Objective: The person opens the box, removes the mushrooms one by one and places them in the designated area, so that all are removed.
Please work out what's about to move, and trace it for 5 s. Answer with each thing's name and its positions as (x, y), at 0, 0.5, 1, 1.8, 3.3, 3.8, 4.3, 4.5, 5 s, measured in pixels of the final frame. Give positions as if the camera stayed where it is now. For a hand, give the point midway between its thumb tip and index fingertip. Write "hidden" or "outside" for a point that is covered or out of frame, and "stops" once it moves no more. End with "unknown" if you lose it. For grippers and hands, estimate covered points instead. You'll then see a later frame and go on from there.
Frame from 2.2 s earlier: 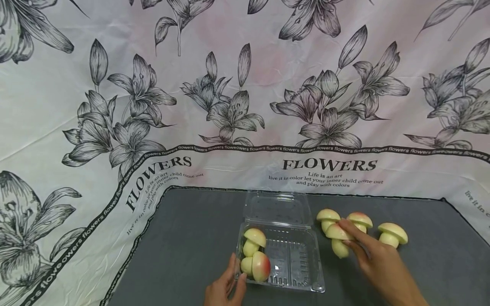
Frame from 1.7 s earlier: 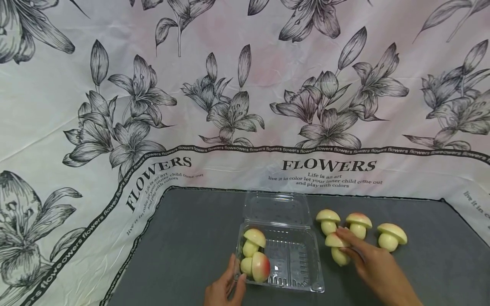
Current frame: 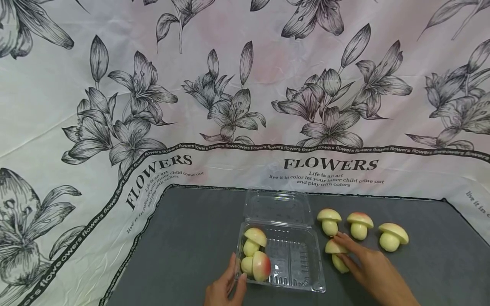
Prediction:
pale yellow toy mushroom with reddish cap: (256, 265) (256, 265) (256, 265) (256, 265) (255, 265) (257, 264) (265, 265) (271, 263) (279, 254)
right hand: (337, 246) (338, 245) (335, 244) (313, 240) (260, 268) (262, 265) (272, 259) (278, 255) (286, 247)

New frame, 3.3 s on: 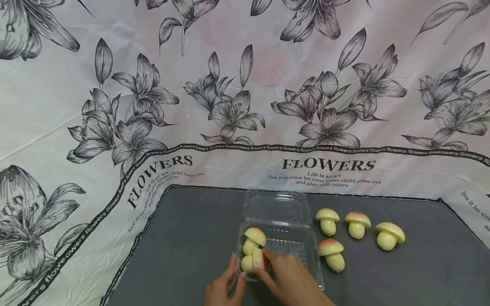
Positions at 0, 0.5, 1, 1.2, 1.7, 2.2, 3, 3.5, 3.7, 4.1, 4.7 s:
pale yellow toy mushroom with reddish cap: (255, 263) (257, 262) (265, 263) (270, 261) (278, 253) (287, 242) (322, 233) (347, 236) (355, 237) (363, 239) (362, 247)
right hand: (259, 265) (262, 263) (272, 257) (277, 253) (285, 245) (297, 235) (334, 229) (359, 229) (367, 229) (372, 229) (371, 237)

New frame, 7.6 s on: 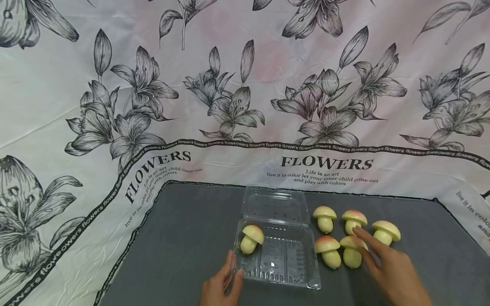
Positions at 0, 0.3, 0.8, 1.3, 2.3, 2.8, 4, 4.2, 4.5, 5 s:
pale yellow toy mushroom with reddish cap: (251, 239) (251, 239) (251, 239) (251, 239) (251, 239) (251, 239) (255, 240) (257, 238) (263, 236) (274, 230)
right hand: (357, 238) (344, 229) (321, 219) (285, 217) (257, 228) (257, 230) (261, 229) (264, 228) (271, 225) (283, 221)

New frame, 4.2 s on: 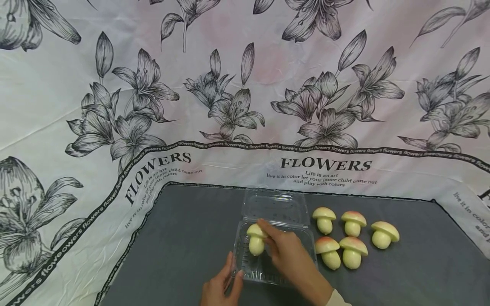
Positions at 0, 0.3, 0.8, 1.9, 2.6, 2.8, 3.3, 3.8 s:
pale yellow toy mushroom with reddish cap: (257, 239) (263, 237) (274, 231) (320, 228) (361, 236) (371, 240) (383, 250) hidden
right hand: (264, 229) (271, 226) (283, 222) (332, 221) (373, 228) (383, 233) (395, 242) unknown

